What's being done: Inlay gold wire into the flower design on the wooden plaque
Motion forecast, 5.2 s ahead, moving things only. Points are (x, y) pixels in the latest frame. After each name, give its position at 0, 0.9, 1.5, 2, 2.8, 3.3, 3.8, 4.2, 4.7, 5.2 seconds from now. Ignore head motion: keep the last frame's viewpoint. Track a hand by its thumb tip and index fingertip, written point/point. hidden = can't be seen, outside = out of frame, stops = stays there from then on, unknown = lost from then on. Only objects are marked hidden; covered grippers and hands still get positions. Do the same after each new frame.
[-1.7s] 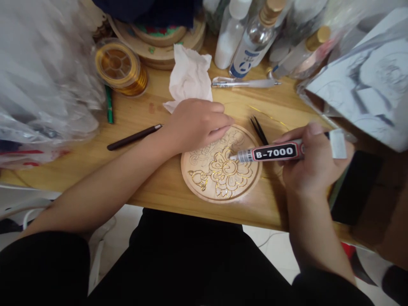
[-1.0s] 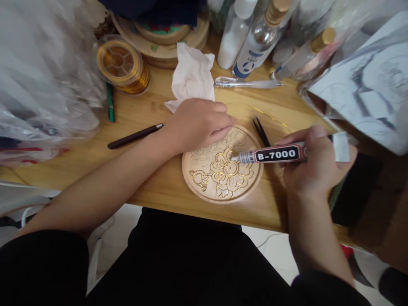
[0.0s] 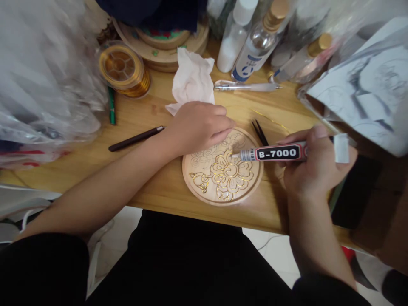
B-7000 glue tube: (290, 153) (291, 155) (290, 154) (290, 156) (297, 153) (297, 155) (296, 155) (298, 153) stops
right hand: (313, 124)/(292, 146) (311, 127)/(300, 146) (311, 126)/(299, 147) (310, 127)/(297, 147) (321, 127)/(307, 148) (313, 130)/(311, 153) (313, 129)/(304, 149) (318, 126)/(309, 149) (319, 126)/(311, 149) (322, 127)/(308, 151)

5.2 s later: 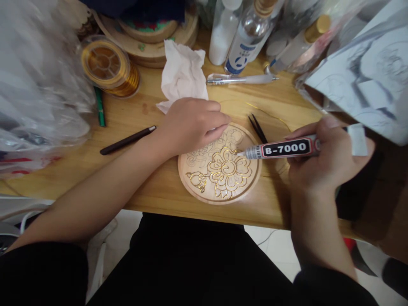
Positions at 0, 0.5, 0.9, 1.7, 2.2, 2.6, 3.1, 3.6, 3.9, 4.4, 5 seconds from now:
B-7000 glue tube: (299, 147) (299, 148) (300, 148) (298, 149) (298, 148) (310, 136) (357, 138) (396, 156) (405, 161) outside outside
left hand: (227, 125)/(222, 126) (227, 124)/(223, 125) (227, 125)/(221, 125) (227, 124)/(221, 126) (226, 125)/(222, 126) (236, 113)/(217, 126) unknown
right hand: (321, 119)/(308, 145) (318, 120)/(311, 140) (318, 121)/(313, 141) (317, 121)/(311, 141) (321, 122)/(314, 142) (336, 100)/(321, 125) (388, 90)/(362, 138) outside/(403, 148) outside outside unknown

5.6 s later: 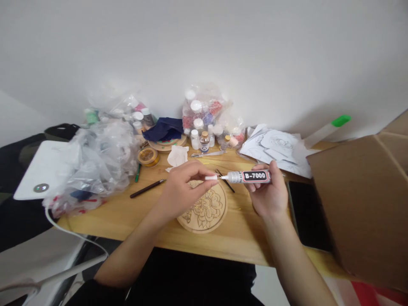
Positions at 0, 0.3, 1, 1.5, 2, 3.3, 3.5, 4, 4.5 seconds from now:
B-7000 glue tube: (249, 176) (252, 169) (237, 161) stops
small white glue cap: (211, 178) (216, 165) (213, 159) (212, 156) stops
left hand: (216, 179)/(215, 180) (228, 173)/(230, 155) (229, 163)/(227, 157) (209, 157)/(211, 158) (201, 170)/(201, 160) (202, 194)/(206, 195) (204, 197)/(208, 197) (189, 186)/(198, 178) (187, 182)/(204, 181)
right hand: (274, 159)/(255, 172) (278, 153)/(257, 165) (239, 173)/(237, 171) (232, 173)/(236, 168) unknown

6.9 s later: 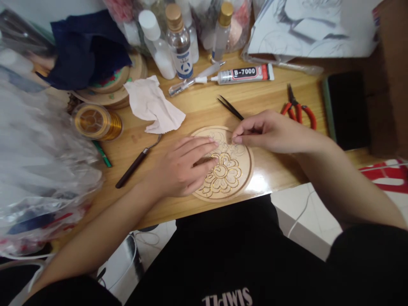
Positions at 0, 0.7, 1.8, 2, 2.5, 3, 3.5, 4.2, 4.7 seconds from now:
black tweezers: (232, 109) (232, 109) (232, 109) (232, 109) (232, 109) (232, 109) (232, 109) hidden (293, 126)
strand of gold wire: (251, 133) (251, 132) (247, 131) (247, 131) (247, 132) (248, 134) (246, 129) (256, 126) (251, 123)
left hand: (205, 169)/(217, 163) (209, 175)/(221, 167) (209, 175)/(221, 167) (208, 176)/(222, 168) (214, 183)/(225, 168) (215, 183)/(223, 167) (215, 181)/(225, 168) (220, 201)/(227, 161) (223, 197)/(228, 155)
right hand: (233, 143)/(231, 145) (234, 141)/(231, 145) (231, 142)/(230, 144) (231, 142)/(230, 144) (231, 141)/(230, 145) (230, 142)/(232, 142) (245, 113)/(243, 111) (341, 83)/(327, 55) (257, 139)/(255, 139)

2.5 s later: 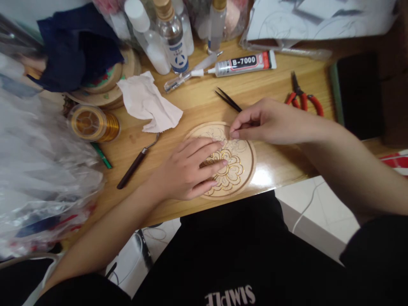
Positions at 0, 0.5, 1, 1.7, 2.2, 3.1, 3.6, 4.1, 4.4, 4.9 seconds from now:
black tweezers: (230, 101) (230, 101) (230, 101) hidden (299, 118) (248, 126) (250, 127) (250, 128) (250, 129) (249, 133)
strand of gold wire: (247, 127) (249, 129) (247, 124) (257, 119) (252, 117) (240, 115) (240, 116) (241, 115) (241, 117) (241, 120)
left hand: (215, 180)/(226, 165) (216, 181)/(224, 164) (216, 179)/(226, 165) (222, 199)/(227, 158) (225, 195)/(229, 151) (224, 196)/(225, 151) (223, 192)/(225, 153) (224, 191)/(225, 152) stops
right hand: (231, 137)/(230, 141) (230, 138)/(233, 138) (245, 107)/(244, 104) unknown

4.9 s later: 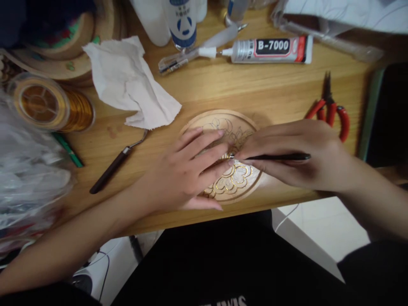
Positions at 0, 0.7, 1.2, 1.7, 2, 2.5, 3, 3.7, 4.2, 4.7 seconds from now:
black tweezers: (271, 157) (281, 154) (253, 151) (254, 152) (254, 151) (253, 153) (253, 153) (281, 163) (274, 157) (275, 155)
strand of gold wire: (257, 130) (252, 137) (250, 142) (247, 144) (246, 143) (244, 144) (244, 144) (250, 136) (246, 135) (247, 134)
left hand: (223, 207)/(229, 164) (224, 201)/(230, 164) (223, 197)/(232, 164) (222, 195)/(233, 165) stops
right hand: (244, 166)/(237, 168) (259, 149)/(246, 139) (250, 140)/(236, 137) (247, 143)/(240, 146) (248, 144)/(240, 143) (246, 142)/(239, 147) (245, 141)/(240, 148) (255, 168)/(246, 160) (254, 168)/(242, 164) (254, 166)/(241, 160)

